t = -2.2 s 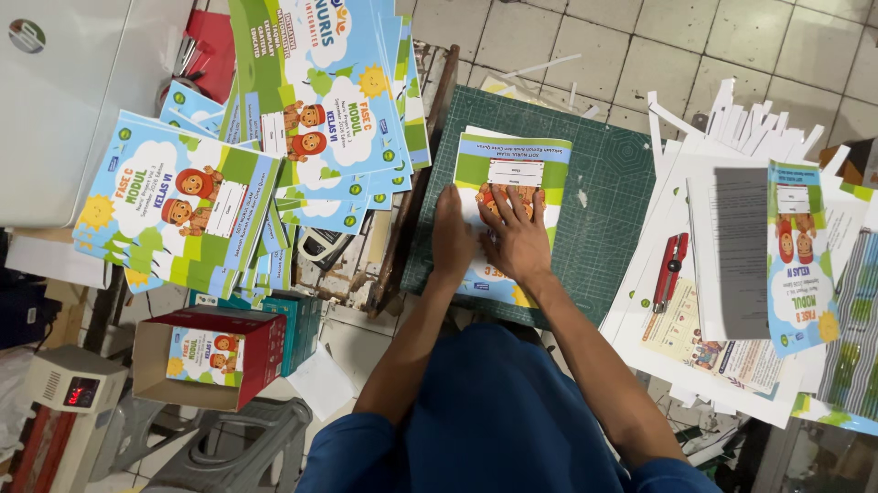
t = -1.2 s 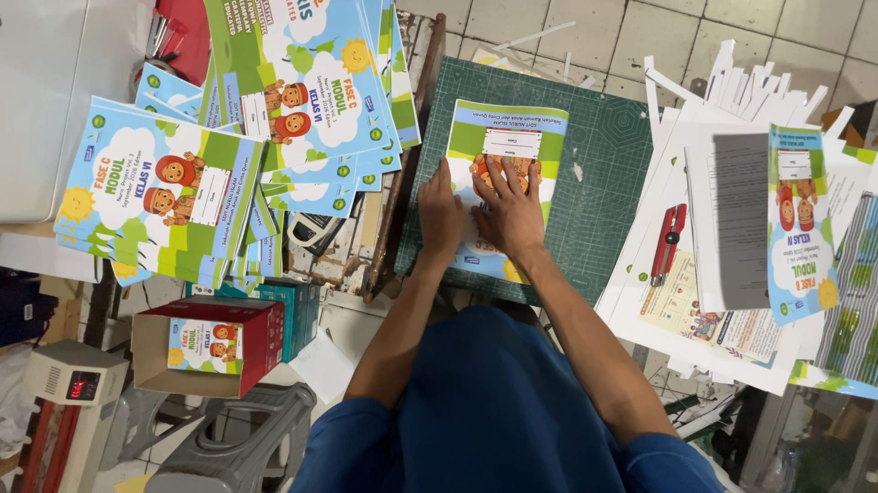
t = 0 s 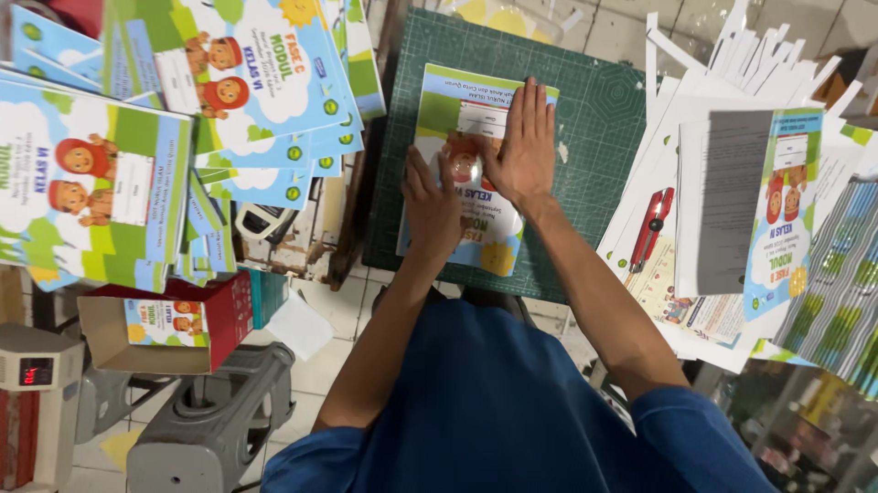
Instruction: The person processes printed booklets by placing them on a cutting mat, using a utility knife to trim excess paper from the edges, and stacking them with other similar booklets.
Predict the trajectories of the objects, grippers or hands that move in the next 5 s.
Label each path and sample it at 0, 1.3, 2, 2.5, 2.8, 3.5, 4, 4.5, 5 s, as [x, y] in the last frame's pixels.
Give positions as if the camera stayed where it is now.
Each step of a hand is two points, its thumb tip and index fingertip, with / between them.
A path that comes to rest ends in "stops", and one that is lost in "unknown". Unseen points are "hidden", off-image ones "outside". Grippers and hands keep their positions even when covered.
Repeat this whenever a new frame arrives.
red utility knife: [650, 230] [650, 230] [646, 212] [544, 264] [543, 268] [547, 235] [559, 191] [572, 147] [568, 149]
left hand: [459, 205]/[437, 153] [510, 212]/[520, 151] [504, 231]/[516, 146] [504, 227]/[517, 146] [509, 216]/[517, 146] [507, 231]/[515, 142] [507, 229]/[514, 140] [499, 204]/[513, 139] [502, 233]/[512, 149]
right hand: [478, 140]/[522, 87] [467, 218]/[474, 190] [638, 210]/[663, 197] [538, 259]/[541, 250] [537, 274]/[532, 252] [539, 232]/[539, 218] [553, 187]/[548, 172] [554, 136]/[559, 133] [552, 146]/[555, 140]

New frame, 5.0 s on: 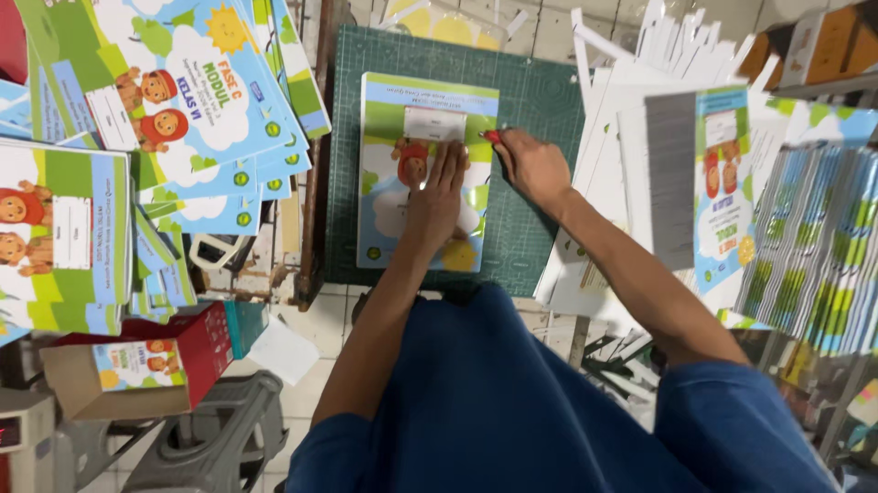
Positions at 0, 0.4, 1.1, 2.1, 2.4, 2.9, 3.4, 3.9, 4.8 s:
colorful printed booklet cover: [425, 174] [424, 174] [425, 177] [447, 236] [421, 173] [426, 175] [424, 174] [424, 180] [415, 171]
red utility knife: [513, 148] [505, 235] [521, 276] [582, 232] [582, 232] [550, 222] [553, 223] [547, 217] [547, 217]
left hand: [461, 236]/[459, 153] [463, 240]/[459, 151] [464, 240]/[458, 158] [421, 240]/[417, 173] [460, 232]/[457, 189] [471, 252]/[447, 173] [423, 225]/[381, 179] [416, 240]/[371, 197] [443, 249]/[423, 207]
right hand: [495, 147]/[498, 141] [489, 236]/[497, 229] [507, 273]/[509, 263] [502, 274]/[512, 235] [544, 234]/[549, 206] [541, 221]/[548, 206] [529, 239]/[546, 221] [467, 246]/[468, 247] [457, 252]/[475, 225]

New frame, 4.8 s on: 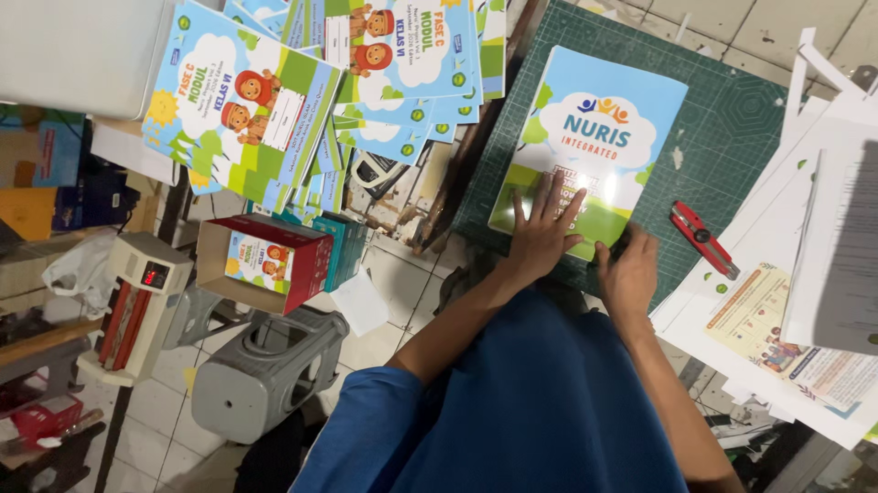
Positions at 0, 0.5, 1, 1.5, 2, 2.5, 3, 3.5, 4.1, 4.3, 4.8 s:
red utility knife: [704, 240] [704, 240] [706, 237] [663, 255] [639, 282] [652, 246] [676, 197] [722, 78] [639, 279] [640, 297] [736, 282]
left hand: [583, 240]/[583, 190] [562, 229]/[534, 165] [600, 260]/[620, 195] [603, 258]/[612, 187] [611, 261]/[608, 185] [613, 258]/[608, 182] [611, 260]/[609, 183] [608, 259]/[604, 180] [589, 240]/[592, 188] [587, 239]/[594, 192] [527, 213]/[514, 180]
right hand: [599, 245]/[630, 224] [604, 253]/[636, 221] [684, 247]/[713, 223] [661, 259]/[672, 242] [645, 292]/[642, 275] [644, 239]/[655, 226] [666, 194]/[681, 184] [710, 75]/[729, 62] [623, 286]/[610, 259] [623, 294]/[621, 270] [625, 242]/[650, 223]

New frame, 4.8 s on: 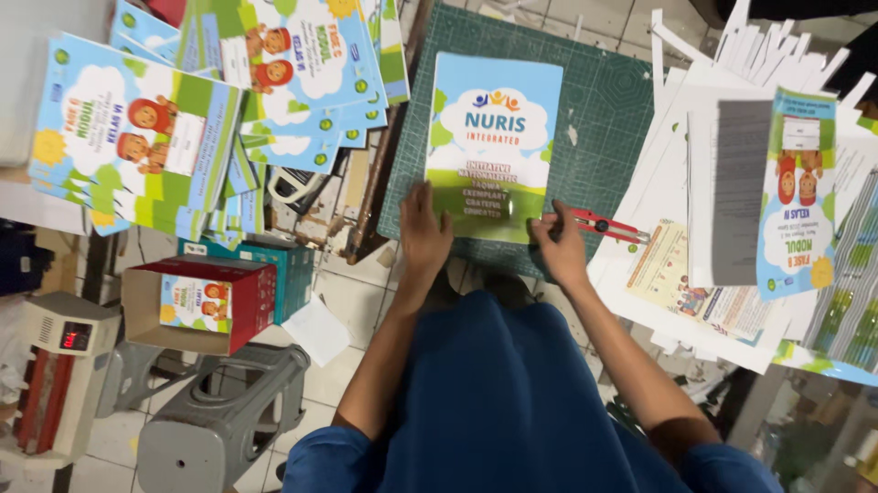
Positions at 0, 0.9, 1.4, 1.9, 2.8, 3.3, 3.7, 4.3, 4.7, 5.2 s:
colorful printed booklet cover: [490, 148] [509, 169] [503, 166] [605, 121] [708, 176] [640, 103] [607, 108] [552, 94] [516, 81] [481, 75]
left hand: [444, 210]/[425, 182] [406, 214]/[403, 199] [478, 230]/[470, 196] [563, 294]/[565, 214] [673, 381]/[654, 266] [621, 349]/[582, 218] [565, 328]/[549, 217] [528, 319]/[505, 216] [511, 311]/[481, 208] [503, 299]/[466, 189]
right hand: [534, 222]/[552, 202] [582, 207]/[585, 194] [534, 210]/[554, 182] [561, 165]/[546, 143] [623, 153]/[565, 121] [588, 139]/[553, 109] [579, 116]/[560, 86] [546, 110]/[524, 82] [528, 102]/[504, 80] [510, 107]/[486, 85]

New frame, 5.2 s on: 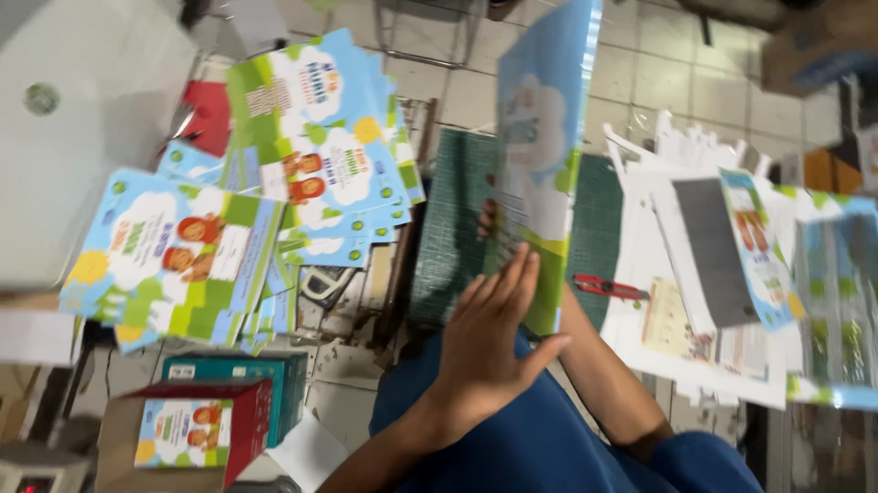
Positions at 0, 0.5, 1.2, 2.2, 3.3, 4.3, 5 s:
colorful printed booklet cover: [540, 167] [398, 245] [185, 269] [152, 246] stops
red utility knife: [610, 289] [610, 289] [610, 289] [610, 289] [615, 261] [604, 273] [604, 273]
colorful printed booklet cover: [307, 137] [307, 137] [307, 137] [334, 162] [513, 310] [529, 243] [491, 244]
left hand: [572, 336]/[530, 250] [358, 289]/[360, 271] [224, 314]/[192, 320] [388, 245]/[362, 209] [413, 257]/[383, 234] [454, 251]/[433, 231] [448, 247]/[434, 229]
right hand: [523, 197]/[497, 183] [453, 259]/[450, 235] [506, 279]/[503, 271] [542, 315]/[550, 304] [614, 266]/[621, 252] [615, 243]/[589, 230] [492, 271]/[486, 241]

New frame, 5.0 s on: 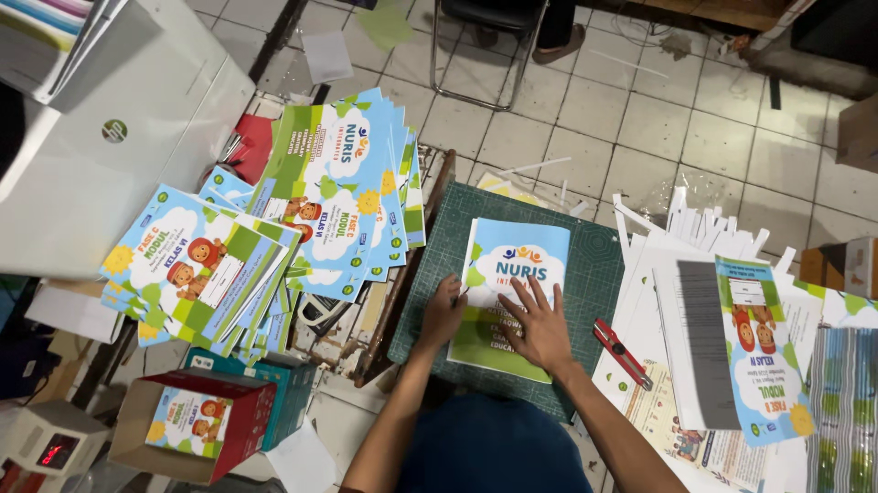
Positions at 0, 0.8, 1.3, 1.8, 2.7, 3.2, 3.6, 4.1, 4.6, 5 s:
left hand: [465, 294]/[454, 273] [470, 306]/[467, 274] [493, 342]/[486, 295] [502, 340]/[494, 287] [497, 317]/[490, 283] [499, 320]/[496, 279] [498, 327]/[496, 282] [515, 340]/[538, 298] [545, 378]/[555, 305] [543, 378]/[550, 307]
right hand: [503, 329]/[501, 297] [499, 324]/[498, 293] [499, 330]/[502, 295] [516, 312]/[517, 285] [508, 251]/[541, 217] [510, 303]/[534, 274] [517, 311]/[530, 277] [608, 353]/[634, 330] [608, 357]/[630, 334] [610, 343]/[616, 336]

